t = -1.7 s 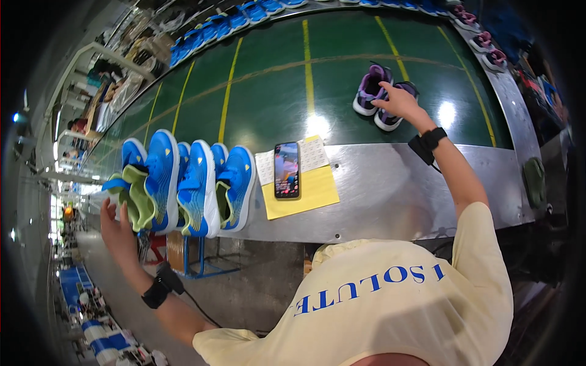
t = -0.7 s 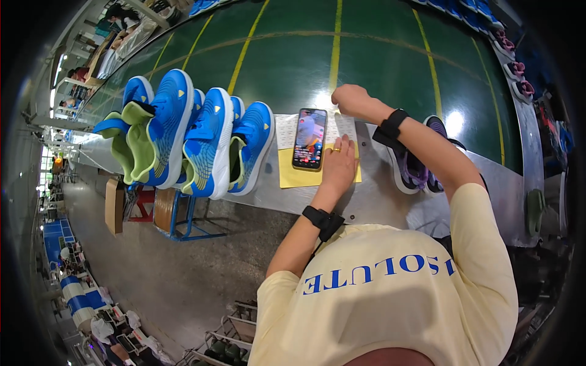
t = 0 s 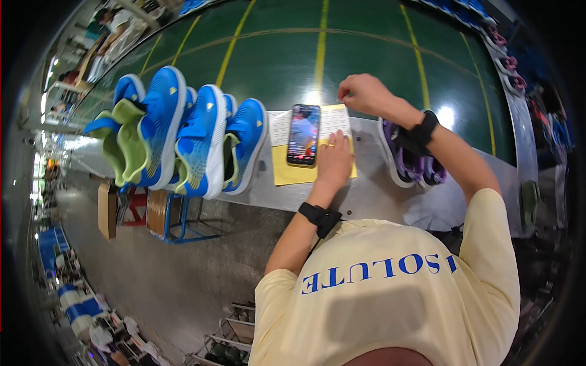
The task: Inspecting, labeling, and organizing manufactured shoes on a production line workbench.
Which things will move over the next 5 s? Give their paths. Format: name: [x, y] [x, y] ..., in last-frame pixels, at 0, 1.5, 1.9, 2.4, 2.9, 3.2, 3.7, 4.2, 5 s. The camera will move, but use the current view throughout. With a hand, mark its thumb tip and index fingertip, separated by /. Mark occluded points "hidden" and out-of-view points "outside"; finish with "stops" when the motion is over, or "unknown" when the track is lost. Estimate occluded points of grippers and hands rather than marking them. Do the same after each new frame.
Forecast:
pair of purple and black sneakers: [412, 154] [407, 138] [409, 137] [407, 139] [410, 144] [398, 137] [402, 137] [409, 135] [409, 132]
left hand: [351, 156]/[345, 137] [391, 153]/[382, 140] [395, 156]/[384, 139] [365, 164]/[362, 155] [369, 169]/[369, 166] [358, 169]/[358, 166] [358, 168]/[357, 166] [367, 167]/[368, 163] [372, 168]/[372, 163]
right hand: [348, 99]/[347, 97] [389, 148]/[394, 143] [405, 150]/[407, 145] [421, 151]/[419, 145] [400, 189]/[410, 173] [387, 182]/[397, 169] [380, 174]/[393, 163] [391, 172]/[404, 161] [394, 171]/[409, 160]

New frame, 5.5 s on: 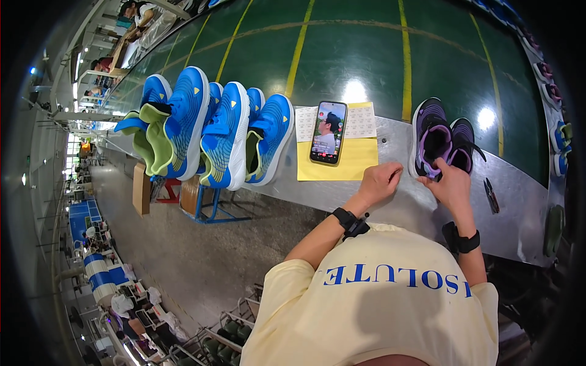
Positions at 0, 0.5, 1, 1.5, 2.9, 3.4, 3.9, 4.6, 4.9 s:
pair of purple and black sneakers: [442, 142] [441, 140] [438, 138] [447, 148] [540, 199] [536, 227] stops
pair of blue sneakers with green lining: hidden [523, 122] [523, 122] [523, 122] [523, 122] [516, 117] [489, 121] [448, 148] [448, 148]
left hand: [400, 173]/[400, 168] [386, 175]/[387, 168] [338, 161]/[318, 143] [391, 186]/[400, 169] [400, 182]/[408, 178] [403, 189]/[409, 185] [420, 175]/[419, 157] [387, 155]/[375, 131] [345, 146]/[314, 123]
right hand: [421, 179]/[437, 169] [422, 178]/[437, 168] [420, 177]/[435, 166] [453, 163]/[461, 144] [519, 220]/[529, 213] [513, 149]/[525, 128] [490, 144]/[499, 139] [378, 116]/[377, 113] [367, 104]/[367, 102]

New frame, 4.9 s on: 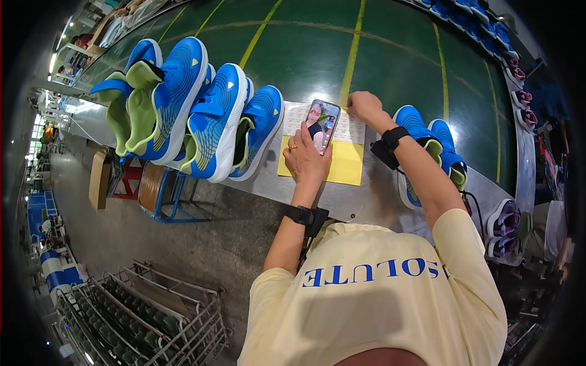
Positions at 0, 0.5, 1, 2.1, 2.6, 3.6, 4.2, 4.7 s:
left hand: [329, 148]/[303, 121] [331, 157]/[300, 132] [329, 155]/[302, 131] [405, 166]/[390, 145] [395, 170]/[385, 144] [403, 169]/[388, 144] [453, 177]/[466, 155] [454, 169]/[457, 165]
right hand: [353, 109]/[352, 108] [358, 108]/[357, 105] [344, 107]/[344, 107] [414, 175]/[412, 174] [411, 180]/[408, 179] [410, 175]/[409, 172] [444, 187]/[457, 170] [438, 190]/[441, 174]

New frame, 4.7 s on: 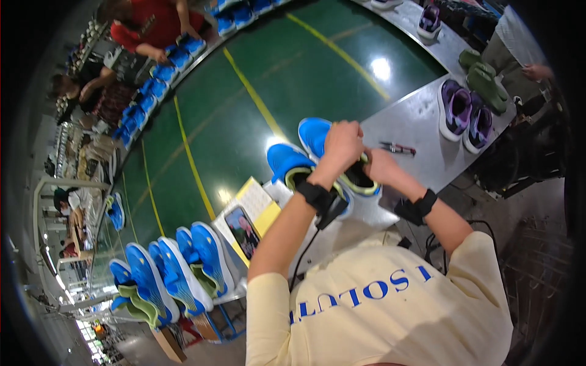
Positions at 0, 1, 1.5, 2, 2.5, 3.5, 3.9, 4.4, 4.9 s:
pair of blue sneakers with green lining: [323, 167] [315, 169] [320, 164] [307, 172] [312, 166] [328, 8] [306, 18] stops
left hand: [357, 140]/[356, 132] [337, 159]/[326, 144] [315, 121]/[313, 128] [298, 126]/[293, 135] [297, 124]/[288, 127] [293, 177]/[287, 171] [291, 176]/[283, 172] [295, 162]/[285, 165] [327, 179]/[315, 166]
right hand: [365, 167]/[358, 150] [349, 159]/[343, 147] [361, 155]/[355, 143] [344, 162]/[338, 152] [324, 220]/[324, 196] outside [289, 70]/[282, 69] [299, 207]/[294, 208] [339, 222]/[334, 223]

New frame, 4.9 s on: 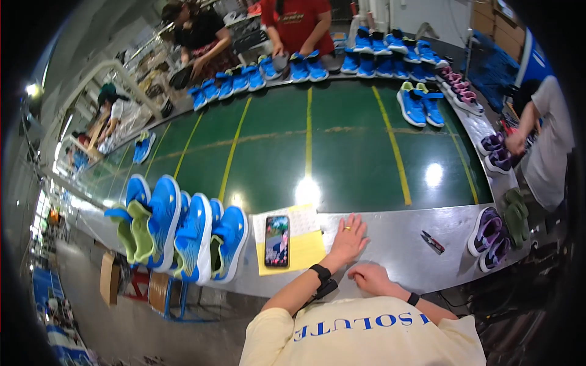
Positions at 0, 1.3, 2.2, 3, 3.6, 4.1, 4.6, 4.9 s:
pair of blue sneakers with green lining: [146, 221] [146, 221] [148, 214] [295, 168] [374, 237] [401, 203] [434, 118] [432, 111]
left hand: [365, 236]/[362, 220] [363, 232]/[364, 221] [143, 224]/[128, 220] [250, 170]/[260, 156] [354, 215]/[360, 206] [352, 198]/[350, 193] [362, 221]/[358, 212] [360, 219]/[355, 211]
right hand: [357, 275]/[352, 273] [358, 267]/[355, 267] [352, 272]/[350, 273] [382, 233]/[382, 227] [373, 255]/[370, 226] [413, 207]/[419, 189] [444, 114]/[450, 103] [430, 113]/[431, 105]

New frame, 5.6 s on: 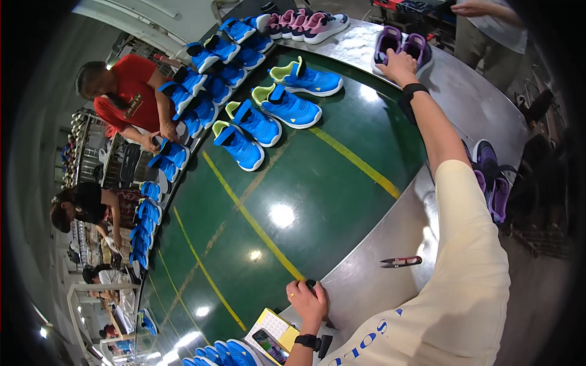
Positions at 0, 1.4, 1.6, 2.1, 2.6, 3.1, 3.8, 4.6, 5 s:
pair of purple and black strap sneakers: [403, 53] [329, 297] [330, 293] [328, 287] [328, 287] [328, 287] [328, 287] [332, 285] [333, 285]
left hand: [318, 284]/[305, 280] [303, 276]/[302, 275] [300, 273]/[303, 274] [313, 312]/[299, 307] [316, 311]/[304, 307] [318, 311]/[303, 306] [315, 305]/[306, 298] [319, 313]/[307, 301] [320, 313]/[308, 300]
right hand: [382, 66]/[391, 55] [348, 325]/[347, 316] [348, 325]/[346, 315] [284, 328]/[280, 327] [265, 302]/[265, 299] [264, 306]/[264, 304] [329, 307]/[332, 306] [333, 302]/[339, 307] [331, 301]/[338, 300]

